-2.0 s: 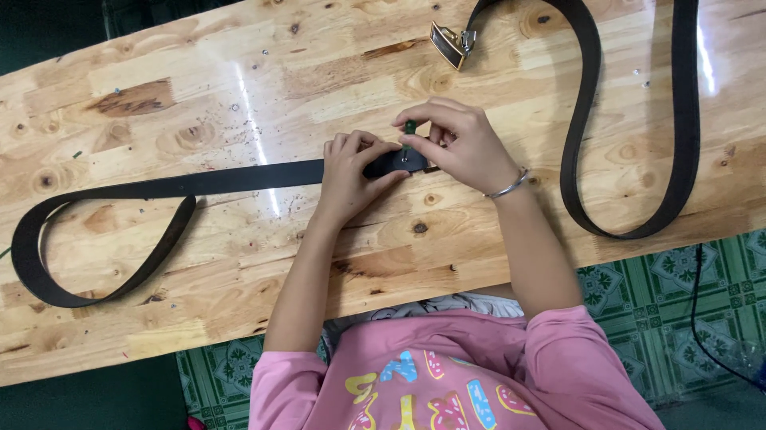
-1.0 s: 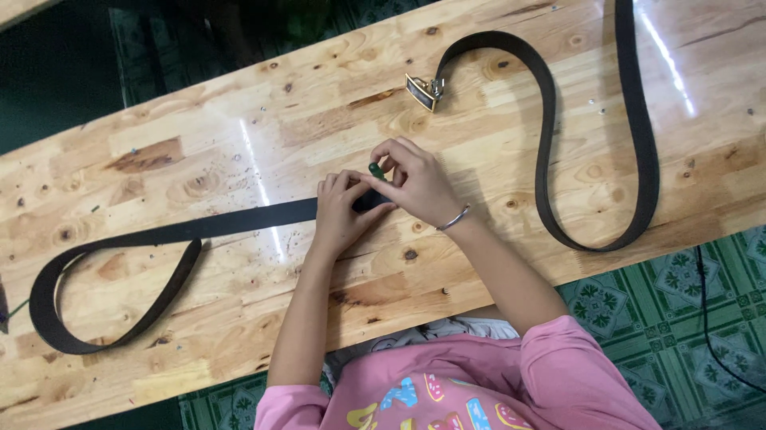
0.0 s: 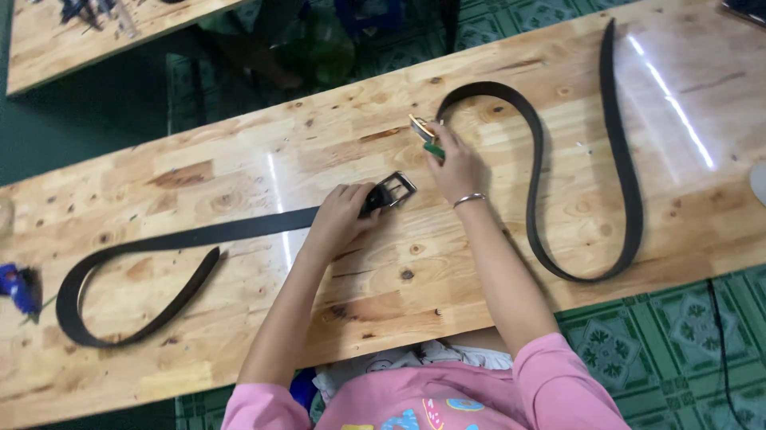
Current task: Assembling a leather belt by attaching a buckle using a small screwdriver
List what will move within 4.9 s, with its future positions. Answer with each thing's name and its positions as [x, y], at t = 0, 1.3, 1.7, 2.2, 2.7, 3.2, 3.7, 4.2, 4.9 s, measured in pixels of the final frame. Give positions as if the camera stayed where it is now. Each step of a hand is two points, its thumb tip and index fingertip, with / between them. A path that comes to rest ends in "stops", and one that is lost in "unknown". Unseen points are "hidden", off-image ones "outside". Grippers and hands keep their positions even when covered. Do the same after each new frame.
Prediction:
black belt with silver pin buckle: [189, 239] [150, 221] stops
black leather belt strap: [551, 268] [537, 258] [524, 260] [527, 262] [519, 259] [516, 257] [514, 254] [495, 249] [497, 251]
gold clamp buckle: [423, 129] [399, 162] [359, 196] [367, 192] [366, 192] [361, 189] [355, 185] [344, 187] [342, 183]
small green-handled screwdriver: [434, 150] [413, 176] [389, 214] [414, 168] [398, 184] [391, 194] [374, 212] [368, 219] [368, 215]
left hand: [381, 211]/[375, 187] [346, 182]/[359, 171] [346, 182]/[351, 172] [361, 196]/[348, 173] [365, 193]/[353, 170] [359, 190]/[344, 169] [356, 189]/[339, 167] [318, 169]/[327, 170] [316, 171]/[328, 171]
right hand: [427, 153]/[427, 126] [405, 166]/[396, 162] [377, 207]/[364, 186] [416, 156]/[408, 163] [393, 171]/[390, 183] [379, 188]/[376, 185] [362, 208]/[357, 201] [352, 211]/[344, 203] [349, 210]/[337, 202]

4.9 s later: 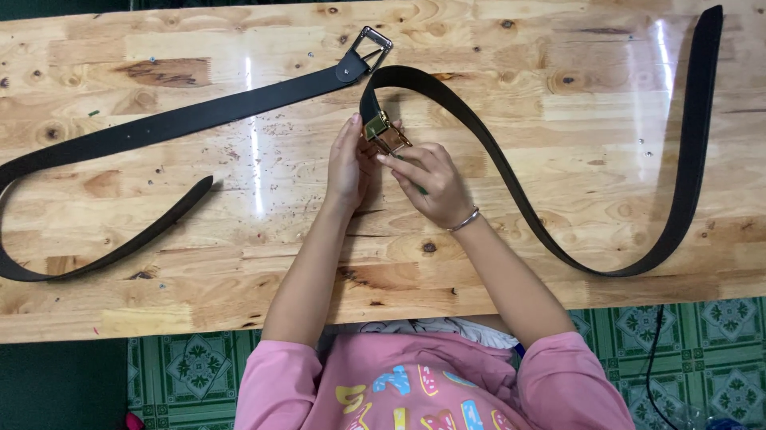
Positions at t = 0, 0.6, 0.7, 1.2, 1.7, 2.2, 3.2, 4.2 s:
gold clamp buckle: [385, 135] [399, 145] [398, 146] [398, 145] [389, 140] [382, 136] stops
small green-handled screwdriver: [418, 184] [439, 174] [436, 178] [432, 178] [416, 189] [411, 185] [414, 191] [405, 180]
left hand: [360, 113]/[372, 115] [377, 130]/[381, 125] [378, 131]/[380, 126] [382, 131]/[385, 125] [364, 109]/[381, 114] [354, 108]/[372, 117] stops
right hand: [395, 172]/[383, 160] [422, 165]/[429, 161] [420, 166]/[423, 167] [417, 167]/[422, 165] [398, 175]/[395, 167] [394, 175]/[387, 167] [395, 178]/[390, 167] [388, 176]/[381, 168]

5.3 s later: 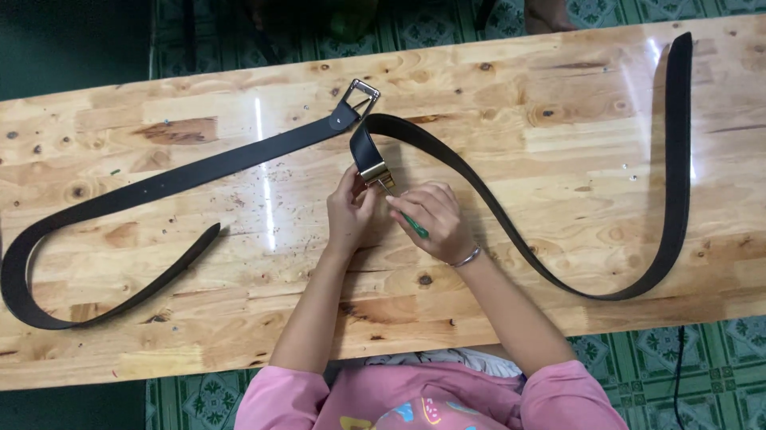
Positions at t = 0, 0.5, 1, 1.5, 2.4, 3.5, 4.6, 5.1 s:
black leather belt strap: [560, 283] [556, 282] [548, 288] [555, 297] [540, 281] [555, 285] [566, 276] [574, 276]
gold clamp buckle: [378, 177] [380, 175] [390, 188] [404, 195] [382, 185] [385, 191] [400, 193] [361, 179]
small green-handled screwdriver: [410, 221] [411, 218] [423, 208] [425, 223] [399, 216] [503, 150] [519, 183] [519, 183]
left hand: [376, 187]/[363, 158] [375, 186]/[367, 160] [391, 195]/[391, 167] [396, 200]/[404, 179] [394, 202]/[389, 177] [393, 187]/[386, 188] [404, 197]/[406, 187] [379, 177]/[370, 175]
right hand: [392, 212]/[389, 201] [393, 211]/[392, 203] [399, 194]/[398, 181] [405, 204]/[413, 198] [391, 191]/[386, 180] [502, 163]/[500, 142] [506, 136]/[472, 139] [497, 165]/[497, 110]

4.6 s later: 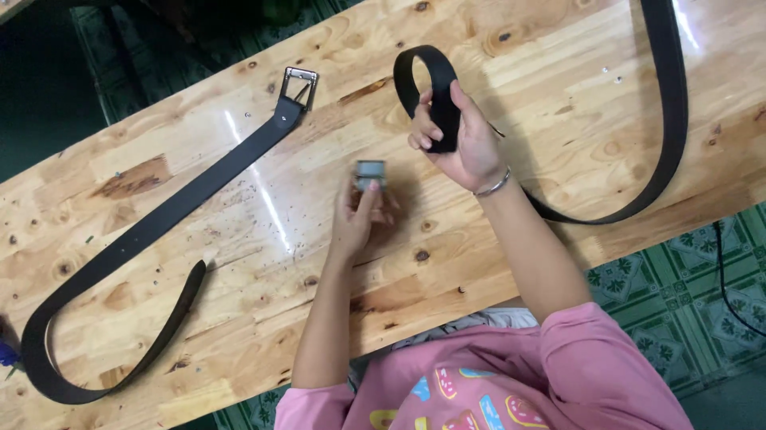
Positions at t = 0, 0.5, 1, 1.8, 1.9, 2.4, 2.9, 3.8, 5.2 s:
black leather belt strap: [563, 219] [566, 222] [543, 230] [559, 232] [578, 242] [569, 144] [554, 208] [520, 214] [555, 216]
gold clamp buckle: [370, 177] [326, 174] [337, 176] [337, 176] [337, 176] [337, 176] [337, 176] [335, 170] [356, 200]
left hand: [372, 181]/[373, 169] [342, 167]/[333, 168] [367, 201]/[357, 176] [329, 222]/[318, 223] [298, 253]/[298, 235] [242, 247]/[212, 240] [272, 225]/[263, 223] [341, 181]/[309, 160] [383, 213]/[351, 190]
right hand: [456, 83]/[421, 98] [446, 125]/[435, 57] [378, 149]/[369, 96] [393, 137]/[432, 64] [401, 139]/[386, 113] [592, 158]/[578, 159] [580, 211]/[584, 160] [381, 177]/[373, 159] [415, 181]/[405, 172]

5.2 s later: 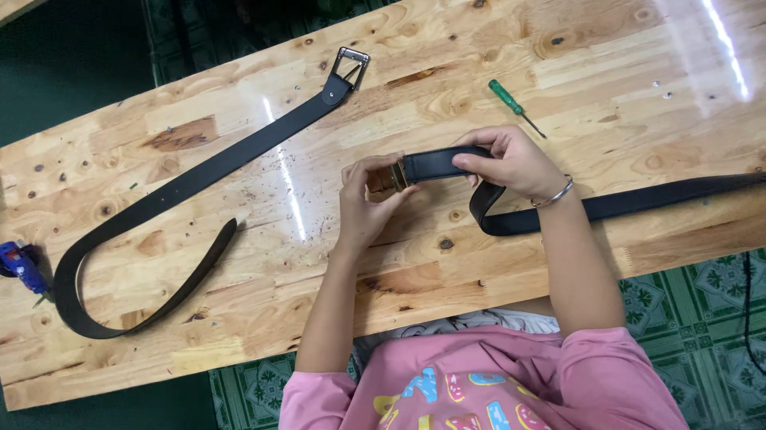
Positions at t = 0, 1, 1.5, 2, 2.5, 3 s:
black leather belt strap: [592, 208] [593, 217] [585, 217] [591, 224] [581, 220] [564, 222]
left hand: [419, 188]/[393, 160] [412, 187]/[402, 157] [416, 191]/[408, 160] [427, 184]/[384, 136] [423, 185]/[377, 131] [423, 181]/[373, 129]
right hand: [455, 160]/[446, 151] [453, 159]/[442, 149] [446, 166]/[436, 154] [432, 159]/[436, 155] [413, 148]/[418, 132] [409, 166]/[404, 157]

